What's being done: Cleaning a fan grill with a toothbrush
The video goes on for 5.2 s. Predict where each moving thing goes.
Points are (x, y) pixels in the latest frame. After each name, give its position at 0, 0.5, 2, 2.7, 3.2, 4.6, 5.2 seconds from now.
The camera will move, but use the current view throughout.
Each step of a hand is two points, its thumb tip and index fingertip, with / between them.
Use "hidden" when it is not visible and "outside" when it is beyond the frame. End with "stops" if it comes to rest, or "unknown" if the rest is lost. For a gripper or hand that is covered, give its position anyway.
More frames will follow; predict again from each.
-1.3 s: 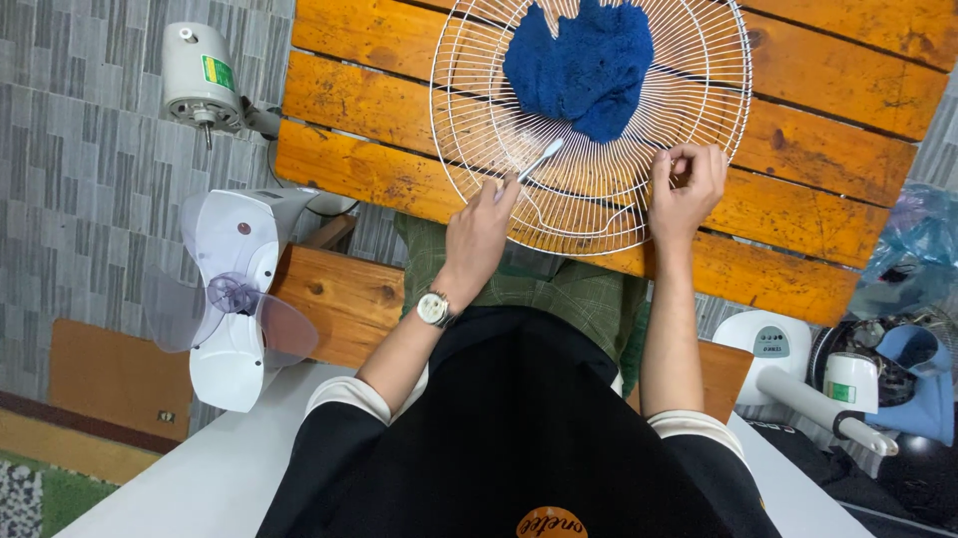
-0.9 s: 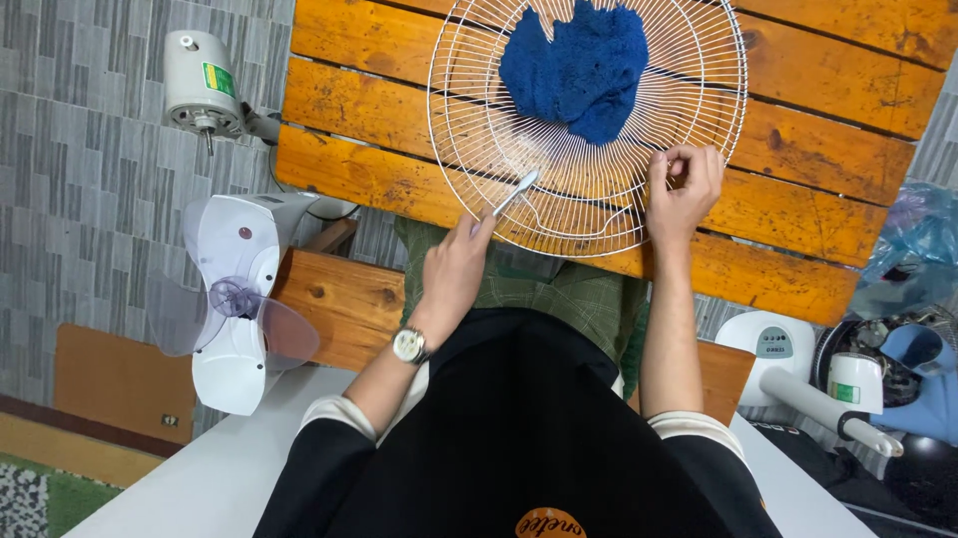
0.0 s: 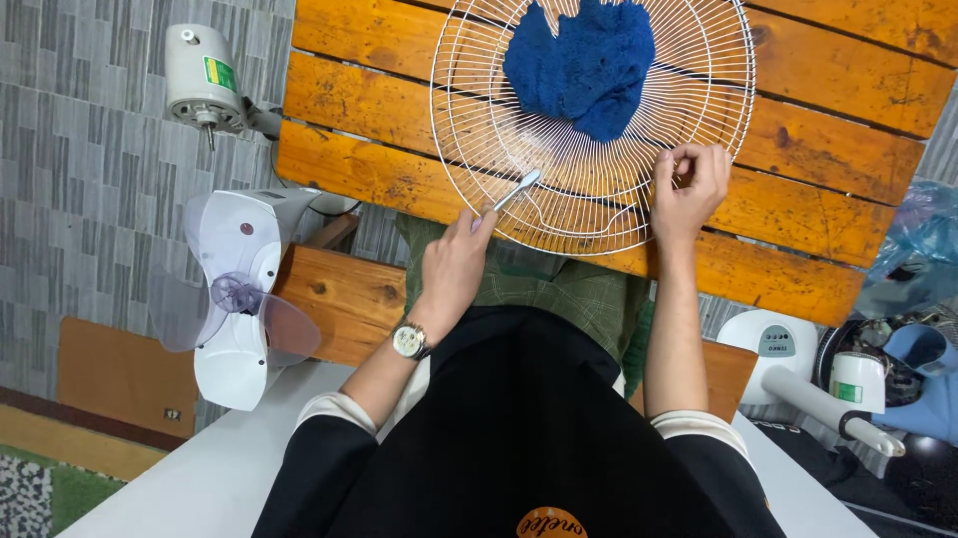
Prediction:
purple and white toothbrush: (504, 202) (508, 196) (500, 188) (461, 237) (547, 236) (538, 241) (494, 231)
left hand: (477, 232)/(490, 213) (480, 228)/(492, 213) (477, 219)/(486, 199) (449, 263)/(450, 245) (547, 265)/(559, 244) (551, 266)/(559, 280) (505, 247)/(541, 236)
right hand: (665, 148)/(671, 159) (665, 147)/(670, 159) (665, 147)/(670, 159) (667, 150)/(673, 158) (556, 264)/(523, 232) (552, 267)/(526, 237) (529, 286)/(519, 266)

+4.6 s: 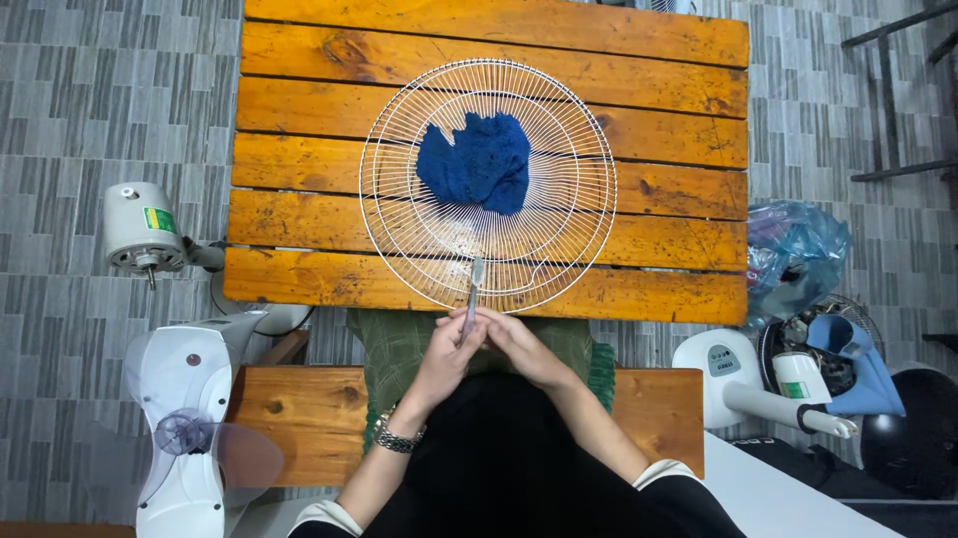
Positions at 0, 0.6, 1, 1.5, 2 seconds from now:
purple and white toothbrush: (472, 302) (431, 299) (457, 317) (485, 296) (506, 296)
left hand: (486, 320)/(497, 331) (442, 310)/(472, 296) (456, 322)/(490, 308) (438, 319)/(447, 303) (450, 248)/(441, 225)
right hand: (487, 321)/(462, 302) (472, 342)/(461, 327) (475, 339)/(469, 340) (508, 323)/(500, 316) (511, 331)/(515, 303)

